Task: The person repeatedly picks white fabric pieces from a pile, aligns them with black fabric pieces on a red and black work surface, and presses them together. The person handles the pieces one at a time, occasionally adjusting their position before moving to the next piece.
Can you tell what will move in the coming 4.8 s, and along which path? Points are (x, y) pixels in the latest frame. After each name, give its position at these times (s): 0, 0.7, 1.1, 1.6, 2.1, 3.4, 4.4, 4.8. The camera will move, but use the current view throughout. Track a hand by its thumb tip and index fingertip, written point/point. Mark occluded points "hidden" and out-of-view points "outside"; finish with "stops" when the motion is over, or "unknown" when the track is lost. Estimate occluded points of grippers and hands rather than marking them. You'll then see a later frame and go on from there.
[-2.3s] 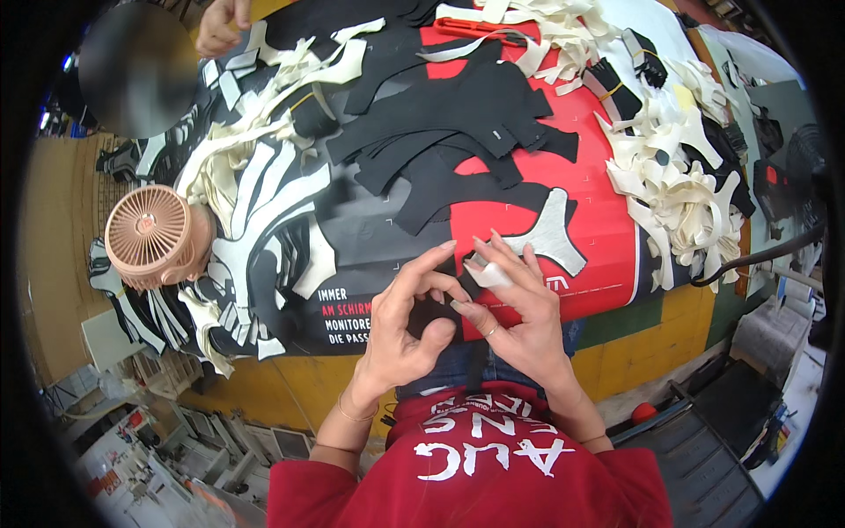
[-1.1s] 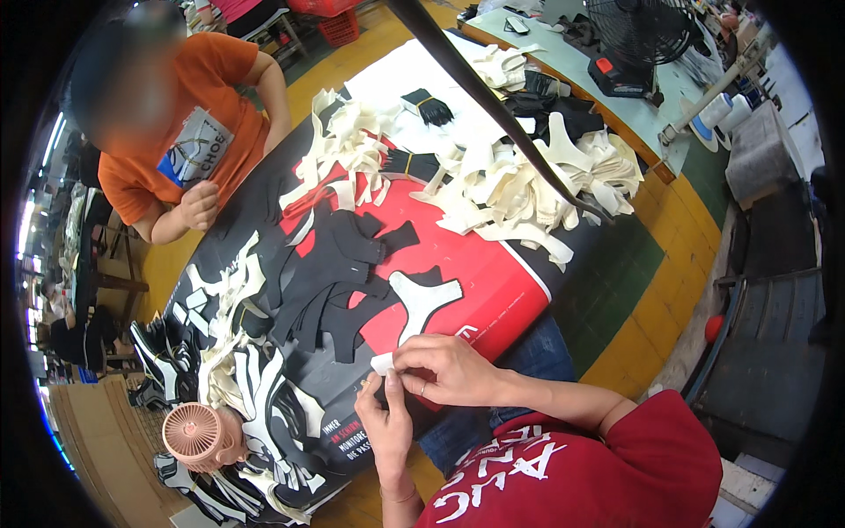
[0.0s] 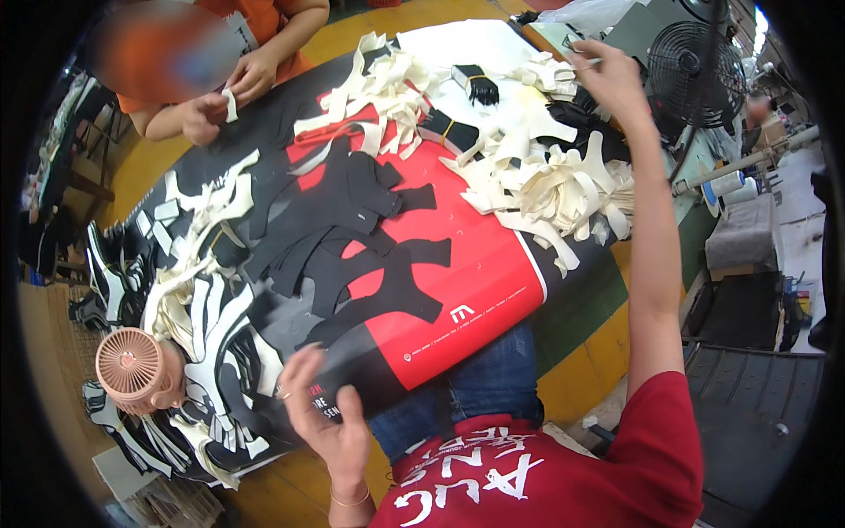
white Y-shaped fabric piece: (594, 168) (591, 168) (603, 128) (609, 136) (634, 127) (638, 181) hidden hidden
white Y-shaped fabric piece: hidden hidden hidden hidden hidden hidden (606, 196) (585, 194)
left hand: (356, 385)/(320, 352) outside outside (556, 220)/(545, 163) (532, 194)/(521, 157) (543, 236)/(554, 220) (553, 263)/(556, 241) (550, 246)/(546, 219)
right hand: (570, 57)/(578, 43) (587, 162)/(615, 181) (606, 130)/(619, 150) (605, 132)/(624, 156) (626, 128)/(616, 124) (644, 158)/(628, 143) (597, 214)/(597, 189) (578, 214)/(577, 187)

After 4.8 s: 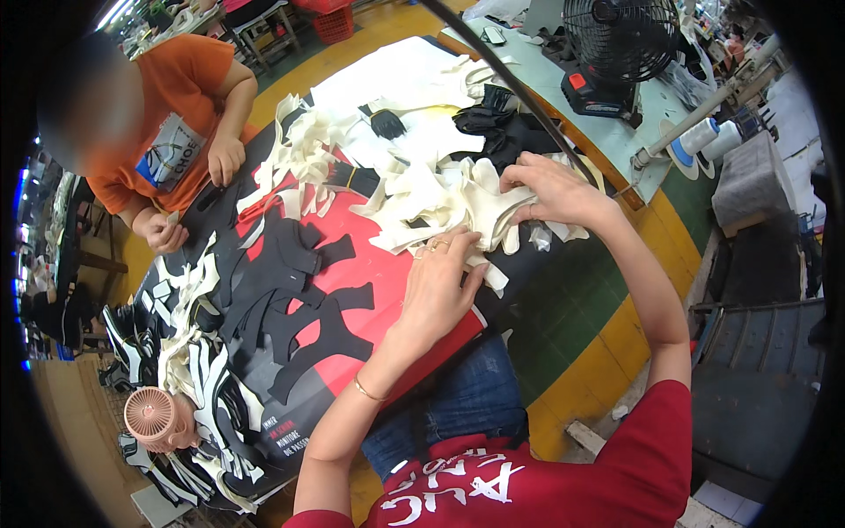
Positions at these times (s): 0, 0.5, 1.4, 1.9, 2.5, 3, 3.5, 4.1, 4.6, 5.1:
white Y-shaped fabric piece: (522, 198) (517, 125) (511, 144) hidden hidden hidden hidden hidden hidden hidden
white Y-shaped fabric piece: hidden (476, 198) (476, 198) (468, 213) (466, 220) (465, 218) (461, 216) (463, 214) stops
left hand: (483, 266)/(474, 238) (502, 257)/(492, 215) (461, 285)/(457, 274) (457, 252)/(477, 251) (462, 258)/(473, 249) (475, 268)/(469, 244) (463, 263)/(463, 237) (464, 263)/(460, 235) (467, 263)/(463, 233) (465, 261)/(464, 229)
right hand: (517, 222)/(512, 193) (532, 149)/(530, 152) (517, 177)/(517, 164) (505, 240)/(504, 220) (486, 269)/(487, 256) (483, 257)/(483, 254) (477, 257)/(479, 253) (479, 264)/(475, 254) (480, 264)/(477, 253) (482, 257)/(481, 250)

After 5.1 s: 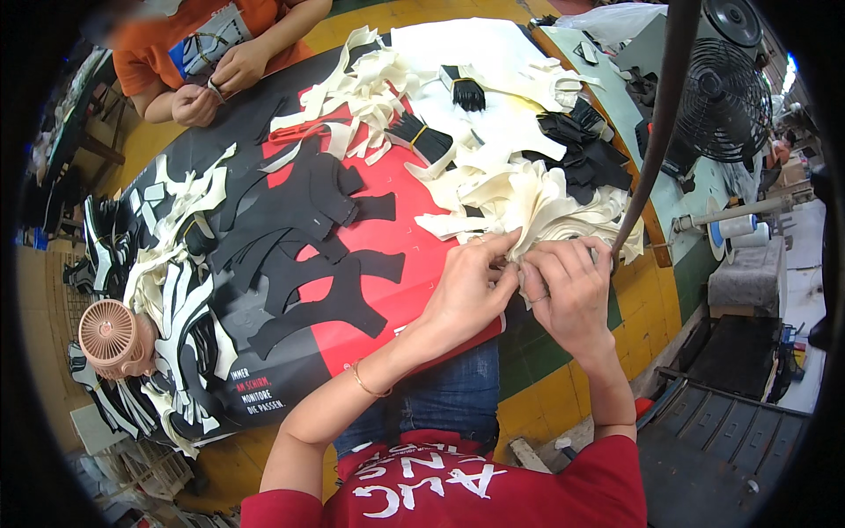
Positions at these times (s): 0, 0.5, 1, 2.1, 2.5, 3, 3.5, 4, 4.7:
white Y-shaped fabric piece: (531, 211) (524, 211) (593, 171) (375, 333) (429, 315) (453, 314) (456, 326) (310, 295) (362, 360)
black Y-shaped fabric piece: (346, 293) (346, 293) (346, 293) (346, 293) (357, 286) (395, 326) (292, 217) hidden hidden
black Y-shaped fabric piece: (283, 273) (283, 273) (283, 273) (283, 273) (283, 273) (283, 273) (283, 273) (278, 262) (327, 313)
left hand: (509, 263)/(517, 230) (515, 249)/(505, 210) (489, 237)/(486, 196) (357, 335)/(370, 322) (371, 352)/(351, 317) (395, 360)/(382, 330) (292, 243)/(279, 230) (271, 266)/(274, 235) (311, 295)/(300, 269)
right hand: (529, 265)/(532, 258) (535, 248)/(537, 241) (648, 184)/(631, 167) (375, 337)/(384, 299) (434, 300)/(432, 297) (460, 297)/(465, 302) (461, 311)/(462, 310) (310, 285)/(316, 273) (373, 345)/(375, 336)

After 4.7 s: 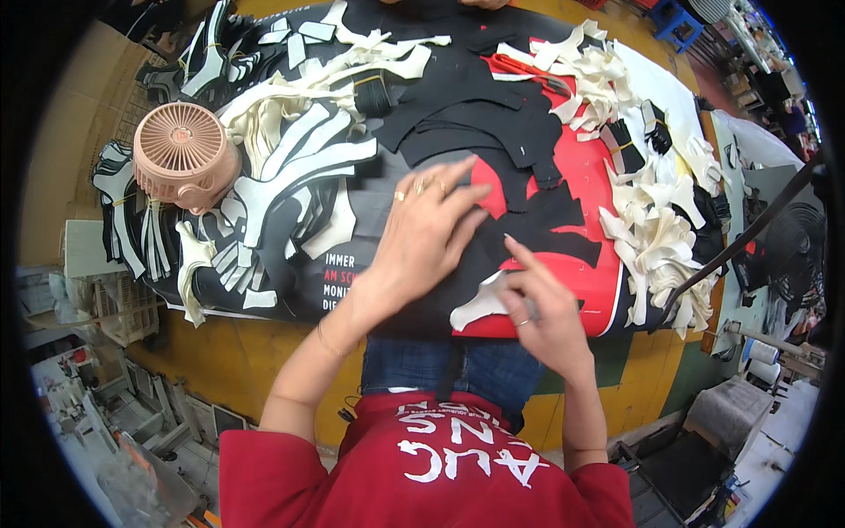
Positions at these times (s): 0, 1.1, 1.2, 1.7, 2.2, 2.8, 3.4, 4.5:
white Y-shaped fabric piece: (483, 304) (506, 264) (494, 279) (451, 272) (448, 276) (445, 276) (454, 275) (455, 255)
black Y-shaped fabric piece: (495, 244) (459, 250) (459, 250) (446, 302) (444, 304) (443, 304) (446, 306) (439, 299)
left hand: (471, 218)/(478, 188) (441, 310)/(444, 270) (434, 324)/(439, 286) (416, 326)/(414, 298) (419, 326)/(418, 305) (423, 330)/(420, 306) (431, 331)/(427, 299) (439, 280)/(444, 237)
right hand: (509, 294)/(512, 287) (512, 263)/(512, 246) (494, 288)/(495, 255) (453, 272)/(451, 261) (455, 275)/(449, 267) (456, 274)/(447, 266) (456, 272)/(453, 263) (446, 254)/(464, 218)

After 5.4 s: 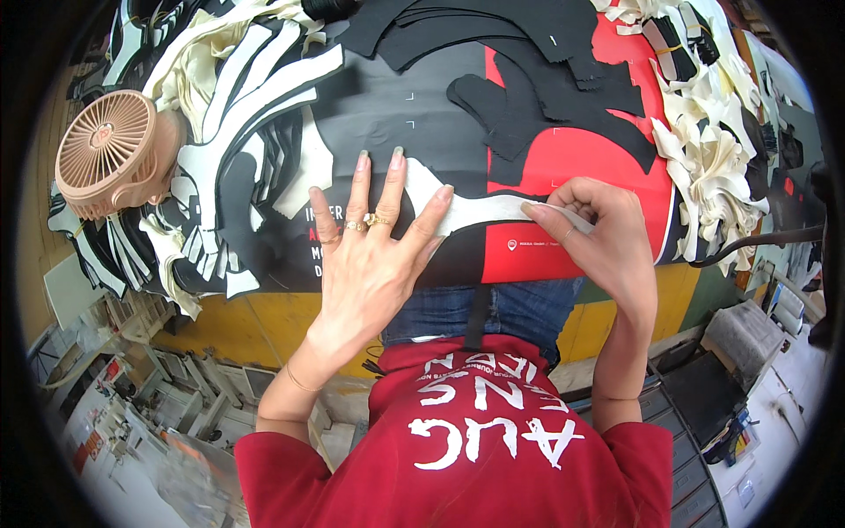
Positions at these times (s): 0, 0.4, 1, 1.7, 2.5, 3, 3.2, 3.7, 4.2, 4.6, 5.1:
white Y-shaped fabric piece: (456, 211) (471, 206) (480, 208) (442, 222) (524, 235) hidden hidden hidden hidden hidden hidden
white Y-shaped fabric piece: hidden hidden hidden hidden hidden hidden hidden hidden hidden (720, 174) (805, 324)
black Y-shaped fabric piece: (482, 198) (497, 193) (538, 199) (454, 204) (517, 235) hidden hidden hidden hidden hidden hidden
black Y-shaped fabric piece: (520, 119) (520, 119) (520, 119) (520, 119) (520, 119) (528, 120) (530, 171) (520, 202) (530, 170) (508, 174) (508, 174)
black Y-shaped fabric piece: (481, 100) (481, 100) (481, 100) (481, 100) (481, 100) (481, 100) (590, 144) (460, 101) stops
left hand: (428, 240)/(447, 194) (463, 262)/(489, 200) (507, 285)/(523, 212) (545, 286)/(555, 207) (478, 253)/(477, 240) (364, 171)/(327, 101) (489, 206)/(474, 123) (445, 166)/(427, 89) (514, 242)/(528, 191) (691, 197)/(720, 163) (689, 201)/(709, 153)
right hand: (535, 208)/(558, 214) (532, 203)/(557, 203) (588, 220)/(607, 192) (584, 230)/(597, 214) (574, 239)/(589, 224) (542, 174)/(569, 133) (543, 231)/(570, 191) (540, 229)/(565, 187) (719, 188)/(733, 166) (716, 186)/(719, 170) (808, 311)/(805, 298)

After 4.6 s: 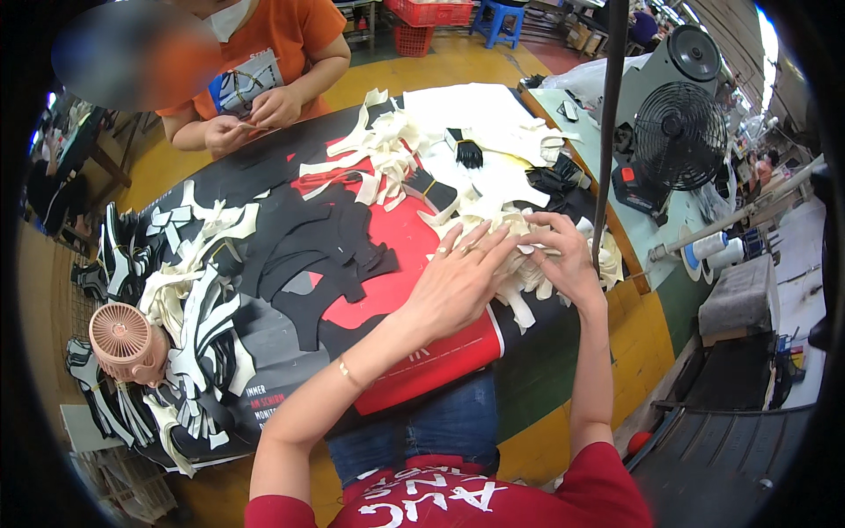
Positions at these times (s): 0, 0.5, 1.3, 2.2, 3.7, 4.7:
white Y-shaped fabric piece: (528, 240) (693, 254) (434, 377) (381, 358) (372, 370) (369, 369)
black Y-shaped fabric piece: (346, 338) (346, 338) (346, 338) (354, 349) (342, 361) (346, 361)
left hand: (497, 281)/(505, 238) (510, 282)/(506, 235) (410, 388)/(408, 376) (377, 413)/(364, 382) (362, 404)/(345, 390) (367, 409)/(350, 396)
right hand: (531, 251)/(524, 239) (685, 244)/(673, 239) (409, 388)/(403, 366) (376, 360)/(370, 351) (366, 380)/(349, 349) (367, 379)/(353, 347)

